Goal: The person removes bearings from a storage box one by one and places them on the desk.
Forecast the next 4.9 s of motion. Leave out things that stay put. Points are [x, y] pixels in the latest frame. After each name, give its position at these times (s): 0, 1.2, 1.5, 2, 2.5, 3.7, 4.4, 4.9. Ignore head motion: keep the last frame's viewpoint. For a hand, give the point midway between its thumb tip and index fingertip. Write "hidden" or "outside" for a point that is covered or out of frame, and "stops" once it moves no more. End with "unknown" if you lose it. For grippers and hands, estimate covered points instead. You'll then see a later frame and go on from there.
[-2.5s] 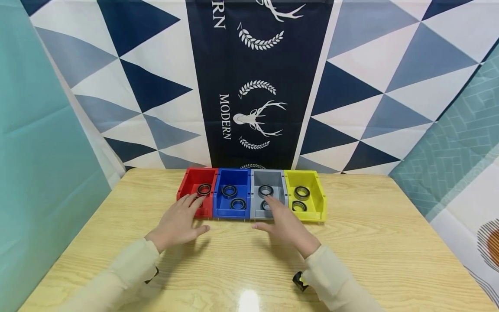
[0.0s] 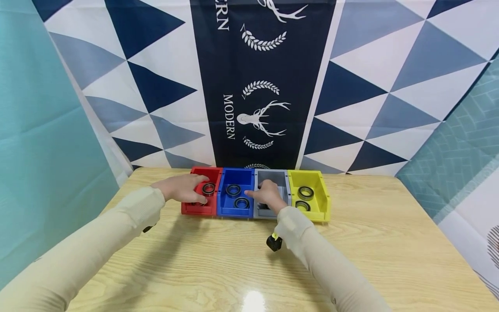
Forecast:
left hand: [216, 190] [218, 192] [217, 192] [219, 195] [214, 200] [212, 200] [216, 200] [219, 194]

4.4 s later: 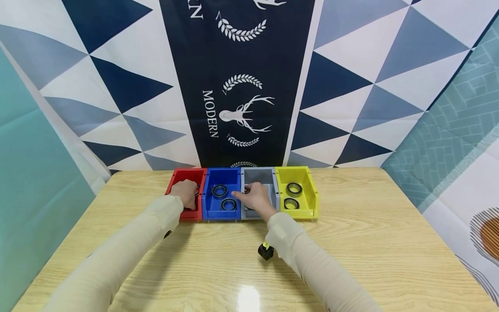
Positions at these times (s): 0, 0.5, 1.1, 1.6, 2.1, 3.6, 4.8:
black and silver ring bearing: hidden hidden [194, 195] [193, 195] [190, 197] [180, 205] [160, 229]
left hand: [201, 203] [204, 196] [206, 194] [203, 195] [203, 196] [195, 206] [176, 233]

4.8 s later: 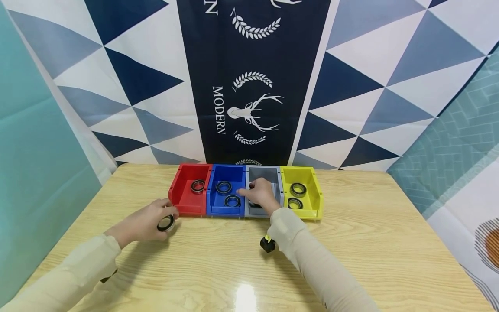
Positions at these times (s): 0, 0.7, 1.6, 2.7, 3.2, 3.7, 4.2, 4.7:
black and silver ring bearing: [165, 223] [168, 226] [167, 230] [167, 232] stops
left hand: [181, 227] [182, 232] [179, 237] [177, 236] [188, 215] [200, 197] [203, 189] [210, 184]

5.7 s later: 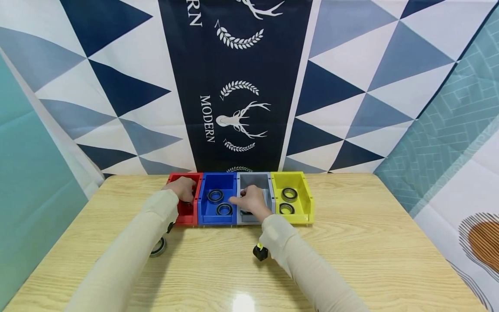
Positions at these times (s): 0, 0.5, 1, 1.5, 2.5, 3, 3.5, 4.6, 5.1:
black and silver ring bearing: hidden hidden hidden [191, 195] [184, 199] [181, 207] [178, 215] [182, 237] [180, 245]
left hand: [203, 197] [202, 192] [203, 194] [203, 194] [198, 200] [196, 207] [194, 218] [196, 243] [193, 252]

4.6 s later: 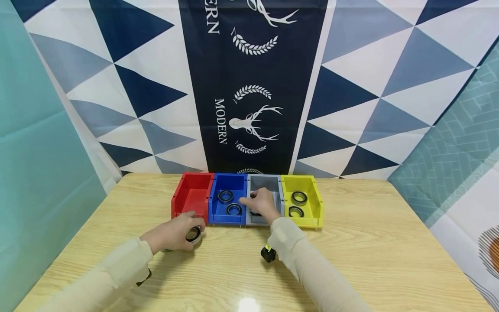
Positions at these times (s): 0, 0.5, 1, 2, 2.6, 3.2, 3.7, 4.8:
black and silver ring bearing: [193, 234] [192, 242] [192, 243] stops
left hand: [206, 241] [204, 249] [204, 250] [229, 205] [243, 199] [249, 202] [248, 206] [248, 208]
right hand: [254, 201] [252, 202] [254, 202] [253, 198] [275, 187] [292, 197] stops

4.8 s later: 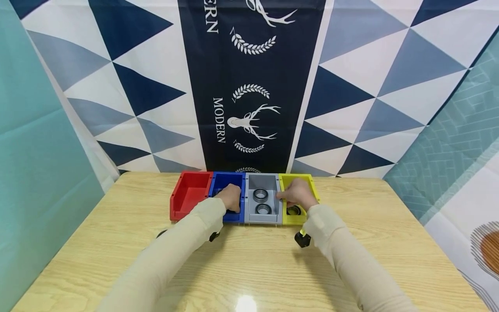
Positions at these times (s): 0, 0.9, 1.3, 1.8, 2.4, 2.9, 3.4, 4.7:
black and silver ring bearing: hidden [232, 200] [231, 201] [228, 205] [227, 213] [221, 224] [219, 235] [214, 241]
left hand: [246, 206] [248, 200] [247, 199] [244, 201] [242, 211] [238, 223] [232, 237] [227, 245]

